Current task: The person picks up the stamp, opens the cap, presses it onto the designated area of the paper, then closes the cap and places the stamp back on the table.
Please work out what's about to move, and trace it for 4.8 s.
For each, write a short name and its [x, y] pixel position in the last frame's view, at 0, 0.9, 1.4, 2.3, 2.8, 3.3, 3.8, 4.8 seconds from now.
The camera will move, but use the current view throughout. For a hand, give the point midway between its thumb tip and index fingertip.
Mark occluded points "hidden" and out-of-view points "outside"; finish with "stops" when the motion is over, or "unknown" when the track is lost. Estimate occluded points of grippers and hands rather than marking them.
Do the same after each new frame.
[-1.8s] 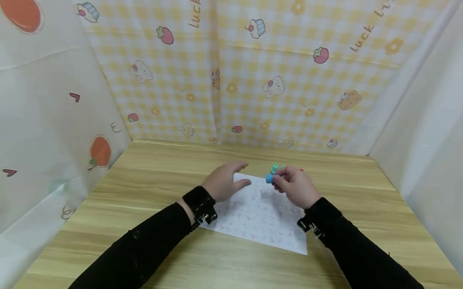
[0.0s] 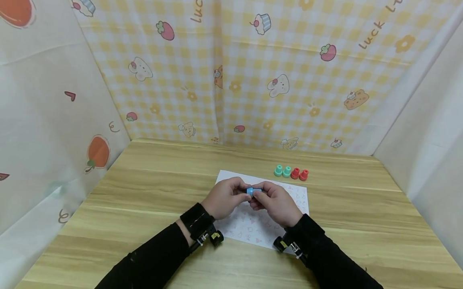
blue stamp: [254, 191] [251, 189] [256, 175] [254, 172] [253, 177] stops
blue stamp cap: [248, 191] [245, 188] [235, 181] stops
left hand: [249, 195] [245, 190] [234, 184] stops
right hand: [249, 194] [249, 189] [255, 174] [251, 170] [251, 176] [250, 177] stops

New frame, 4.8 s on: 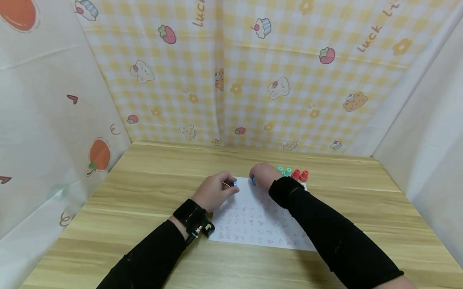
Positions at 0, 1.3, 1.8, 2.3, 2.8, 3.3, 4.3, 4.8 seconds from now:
blue stamp: [254, 181] [255, 188] [255, 190] [255, 191] [255, 193] [255, 195] [316, 178] [324, 182]
blue stamp cap: [235, 184] [247, 188] [247, 190] [248, 191] [248, 193] [249, 195] [312, 181] [321, 185]
left hand: [235, 187] [248, 191] [249, 192] [249, 194] [249, 197] [251, 198] [228, 182] [219, 179]
right hand: [251, 181] [255, 190] [252, 192] [251, 194] [250, 196] [251, 197] [313, 179] [322, 180]

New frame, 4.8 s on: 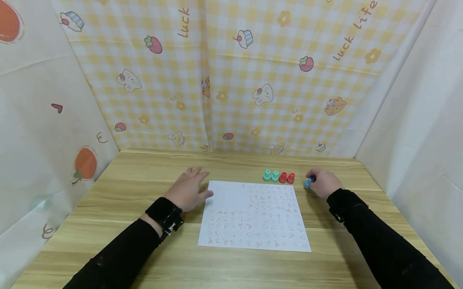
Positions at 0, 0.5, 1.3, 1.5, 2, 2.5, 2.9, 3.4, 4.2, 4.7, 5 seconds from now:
red stamp: [291, 178] [291, 178] [291, 178] [291, 178] [290, 178] [291, 176] [289, 169] [269, 173] [242, 186] [239, 190] [240, 191]
red stamp cap: [290, 181] [290, 181] [290, 181] [290, 181] [290, 181] [289, 179] [286, 171] [264, 176] [238, 188] [233, 191] [233, 191]
right hand: [307, 181] [308, 183] [294, 175] [290, 175] [289, 177] [291, 173] [288, 169] [268, 175] [241, 189] [238, 192] [235, 195]

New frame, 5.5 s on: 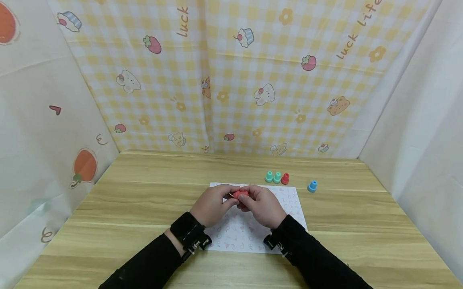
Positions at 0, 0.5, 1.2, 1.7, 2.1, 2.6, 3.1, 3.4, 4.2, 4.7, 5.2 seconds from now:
red stamp: [242, 193] [241, 194] [241, 196] [241, 195] [241, 196] [242, 195] [250, 186] [248, 184] [245, 190] stops
red stamp cap: [236, 194] [235, 195] [235, 196] [234, 196] [235, 197] [233, 196] [224, 188] stops
left hand: [237, 198] [237, 200] [236, 200] [235, 200] [235, 201] [233, 198] [225, 190] stops
right hand: [234, 197] [233, 197] [234, 197] [233, 197] [233, 198] [235, 196] [247, 186] [243, 184] [242, 190] stops

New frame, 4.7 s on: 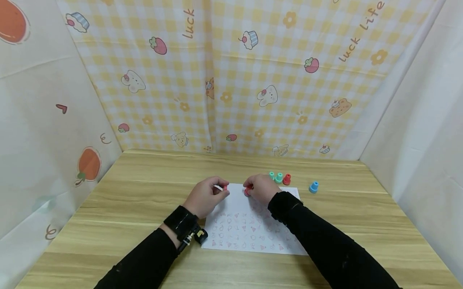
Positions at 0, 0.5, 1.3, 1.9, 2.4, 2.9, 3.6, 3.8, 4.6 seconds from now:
red stamp: [247, 191] [247, 192] [248, 191] [255, 179] [253, 184] [247, 190] [244, 192] stops
red stamp cap: [225, 189] [225, 189] [226, 189] [227, 189] [233, 188] [237, 190] [238, 192] stops
left hand: [226, 190] [227, 191] [226, 191] [228, 191] [233, 191] [238, 192] stops
right hand: [243, 192] [243, 192] [243, 191] [251, 181] [249, 186] [244, 192] [241, 195] stops

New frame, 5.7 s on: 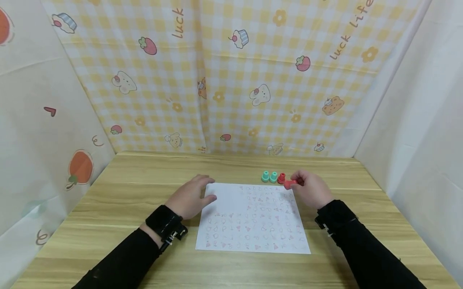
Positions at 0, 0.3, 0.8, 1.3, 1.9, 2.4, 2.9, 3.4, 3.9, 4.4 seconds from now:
red stamp: [290, 184] [300, 187] [308, 192] [309, 194] [310, 193] hidden hidden hidden hidden hidden
red stamp cap: [287, 185] [298, 189] [306, 194] [307, 197] [308, 196] hidden hidden hidden hidden hidden
right hand: [290, 184] [299, 185] [306, 191] [308, 193] [309, 193] [291, 179] [280, 174] [280, 175] [281, 174] [283, 173]

